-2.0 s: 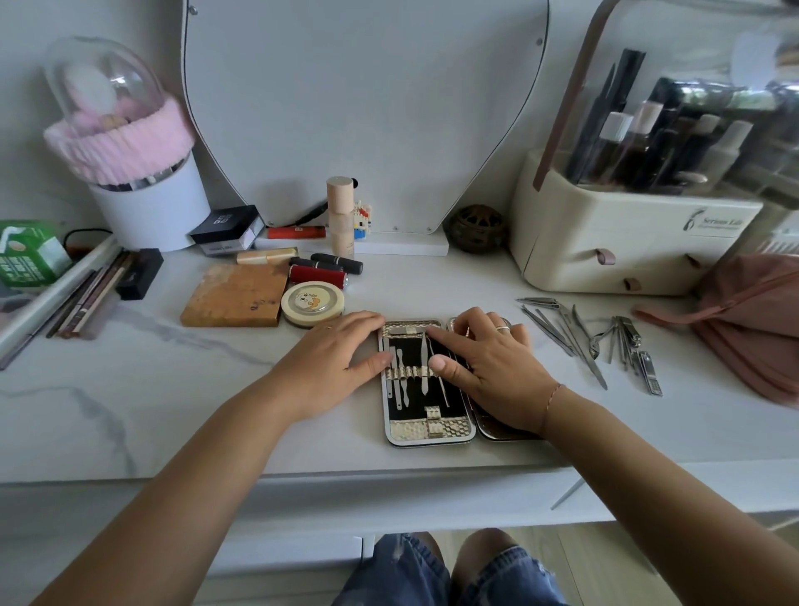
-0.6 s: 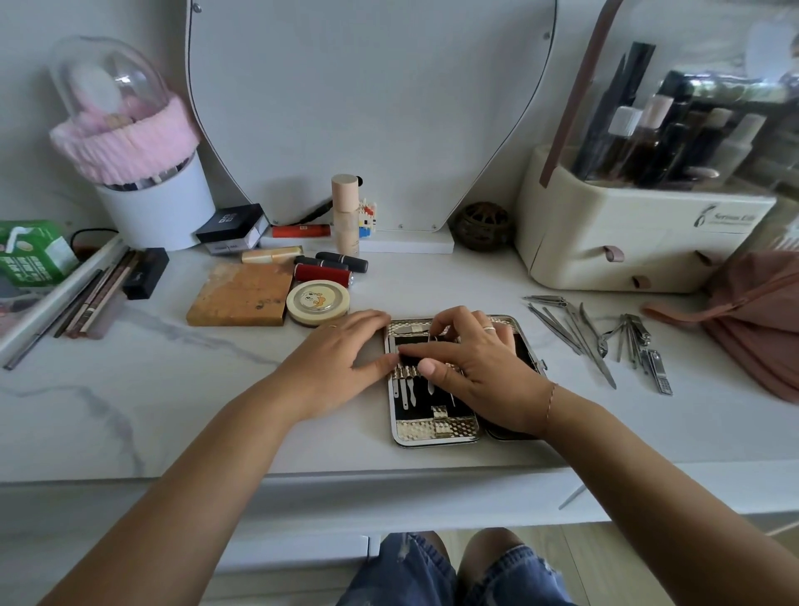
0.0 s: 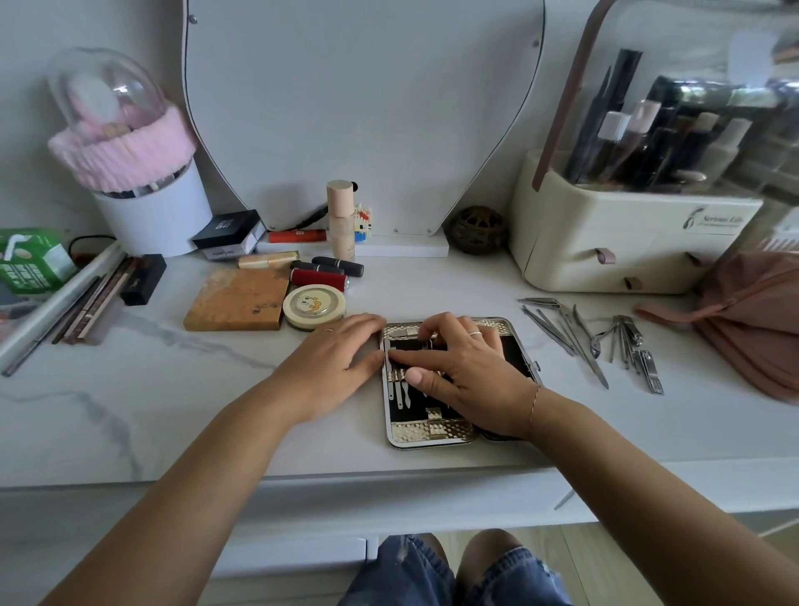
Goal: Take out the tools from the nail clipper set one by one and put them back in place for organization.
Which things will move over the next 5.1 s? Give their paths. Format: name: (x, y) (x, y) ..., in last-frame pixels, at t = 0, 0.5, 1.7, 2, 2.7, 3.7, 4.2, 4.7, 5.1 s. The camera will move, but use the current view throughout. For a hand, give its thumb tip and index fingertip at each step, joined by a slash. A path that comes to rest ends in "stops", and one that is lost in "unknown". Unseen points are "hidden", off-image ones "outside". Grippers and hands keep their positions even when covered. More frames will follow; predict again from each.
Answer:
slim steel cuticle pusher: (546, 331) (546, 331) (505, 301) (421, 318) (409, 339) (408, 370) (411, 378) stops
right hand: (408, 366)/(383, 348) (415, 362)/(387, 349) (501, 305)/(499, 282) (418, 308)/(419, 305) (406, 332)/(410, 337) (410, 341)/(395, 329) (419, 367)/(399, 357) (538, 321)/(548, 331) (542, 320)/(541, 328)

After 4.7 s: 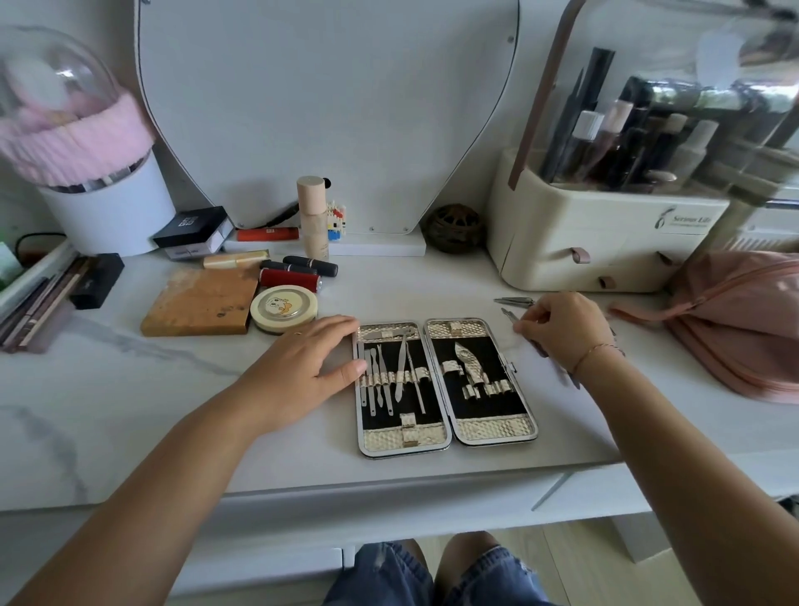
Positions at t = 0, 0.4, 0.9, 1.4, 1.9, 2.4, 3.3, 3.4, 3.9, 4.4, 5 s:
slim flat-tipped steel manicure tool: (523, 330) (517, 328) (502, 333) (417, 314) (394, 335) (392, 347) (391, 368) (391, 372) stops
right hand: (514, 321)/(524, 332) (519, 320)/(518, 329) (517, 322)/(525, 334) (418, 318)/(405, 277) (396, 307)/(393, 302) (389, 319)/(384, 312) (401, 332)/(380, 316) (401, 339)/(380, 326) (397, 365)/(377, 354) (398, 363)/(375, 347) (405, 369)/(379, 362)

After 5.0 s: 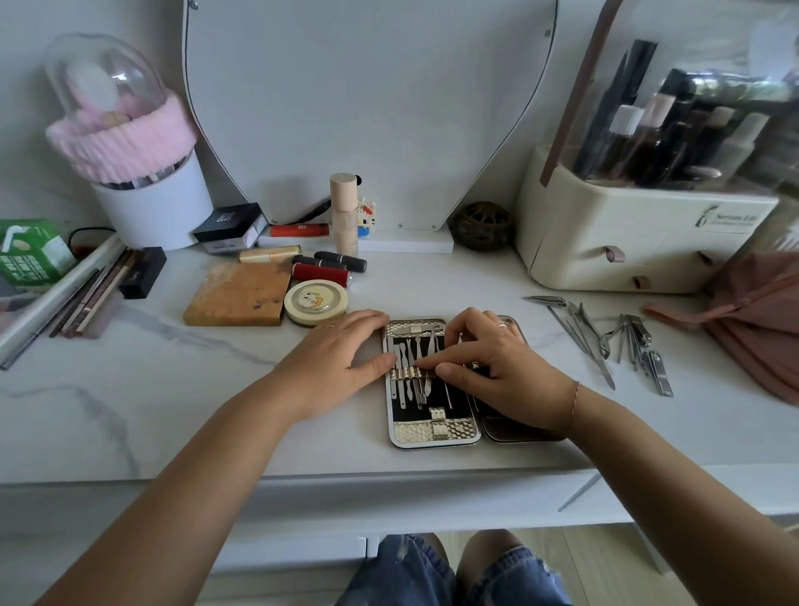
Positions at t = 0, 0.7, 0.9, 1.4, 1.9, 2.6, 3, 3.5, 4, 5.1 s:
thin steel manicure pick: (566, 327) (566, 327) (566, 327) (566, 327) (566, 327) (564, 327) (551, 343) (452, 318) (435, 327) (432, 365)
right hand: (436, 363)/(409, 356) (433, 377)/(425, 381) (435, 379)/(422, 377) (433, 371)/(421, 385) (436, 359)/(417, 363) (558, 323)/(567, 333) (552, 336)/(577, 339) (451, 327)/(438, 295) (430, 312)/(432, 299) (440, 331)/(422, 322)

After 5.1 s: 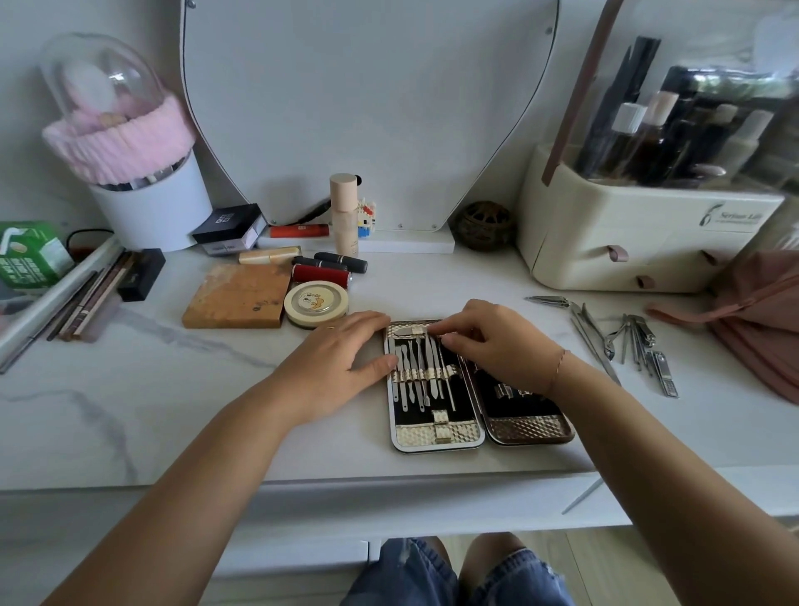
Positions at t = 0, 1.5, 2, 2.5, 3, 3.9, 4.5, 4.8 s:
long flat steel nail file: (597, 350) (601, 345) (608, 346) (606, 349) (481, 317) (451, 358) (453, 373) (453, 372)
right hand: (442, 332)/(424, 323) (580, 334)/(605, 351) (583, 336)/(618, 358) (587, 335)/(614, 353) (473, 310)/(474, 305) (442, 310)/(451, 299) (434, 320)/(436, 315) (433, 313)/(431, 313)

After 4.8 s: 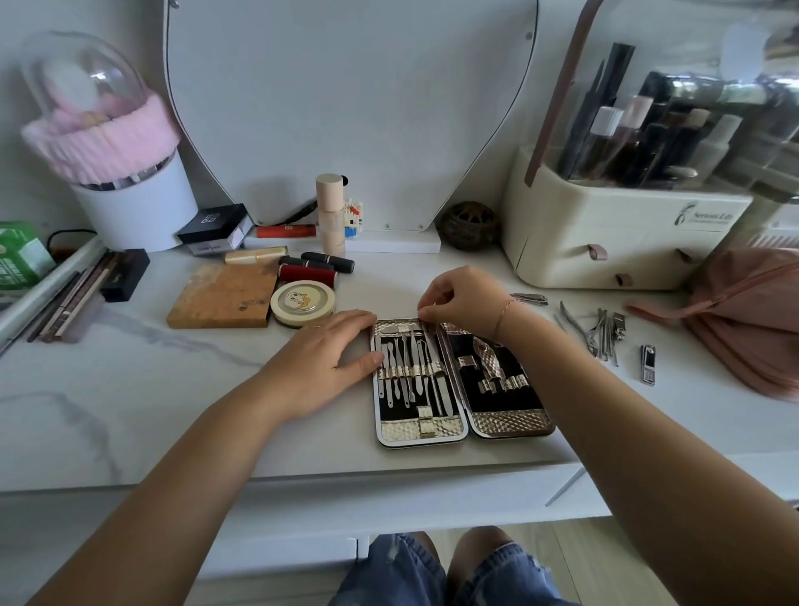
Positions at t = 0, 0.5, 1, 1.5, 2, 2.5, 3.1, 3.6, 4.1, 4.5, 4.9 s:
long flat steel nail file: (438, 369) (437, 365) (438, 367) (440, 373) (443, 383) stops
small steel tweezers: (529, 297) (529, 297) (529, 297) (529, 297) (529, 297) (529, 297) (533, 298) (521, 301) (460, 330) (472, 317) (505, 298)
left hand: (388, 349)/(380, 307) (391, 350)/(381, 307) (387, 352)/(381, 309) (386, 352)/(380, 308) (383, 350)/(380, 308) (391, 363)/(383, 308) (395, 362)/(386, 308) (413, 337)/(406, 297) (450, 332)/(452, 323) (459, 333)/(466, 330) (480, 307)/(464, 302)
right hand: (419, 311)/(417, 312) (412, 308)/(428, 315) (410, 308)/(426, 313) (439, 308)/(424, 310) (442, 328)/(424, 318) (571, 305)/(569, 300) (540, 296)/(536, 288) (522, 304)/(527, 295) (446, 345)/(461, 333) (465, 330)/(467, 329) (499, 305)/(504, 304)

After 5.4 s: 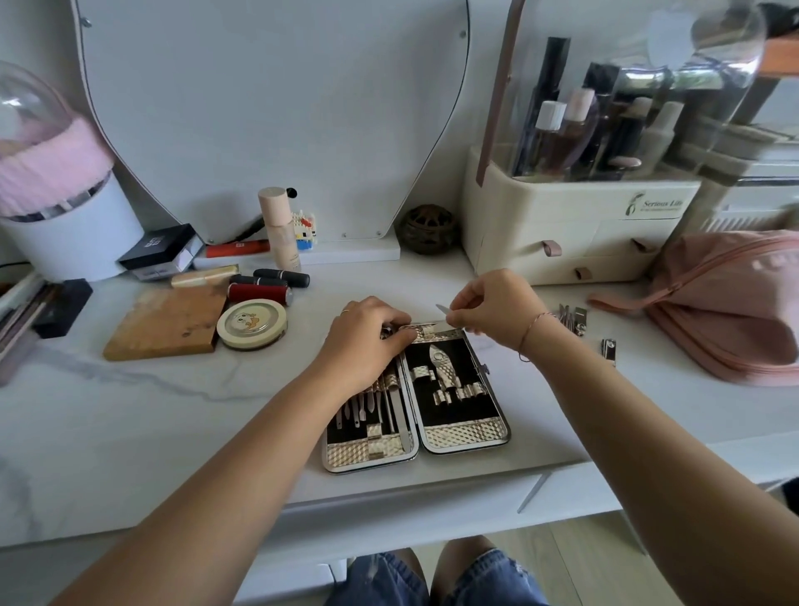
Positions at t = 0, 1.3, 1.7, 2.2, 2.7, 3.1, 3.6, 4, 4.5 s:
small steel tweezers: (447, 311) (429, 331) (430, 333) (430, 333) hidden hidden hidden hidden hidden
steel cuticle nipper: (544, 330) (544, 330) (544, 331) (544, 333) (479, 316) (420, 321) (407, 327) (435, 332) (441, 343)
left hand: (415, 325)/(413, 313) (416, 327)/(419, 323) (414, 324)/(412, 320) (383, 377)/(376, 322) (449, 310)/(450, 309) (404, 286)/(408, 293) (393, 292)/(384, 287) (434, 295)/(414, 292) (446, 312)/(422, 304)
right hand: (448, 315)/(450, 315) (453, 327)/(426, 326) (482, 299)/(482, 293) (526, 312)/(541, 332) (465, 296)/(468, 310) (444, 313)/(452, 320) (429, 358)/(441, 355) (452, 359)/(458, 354) (448, 344)/(456, 346)

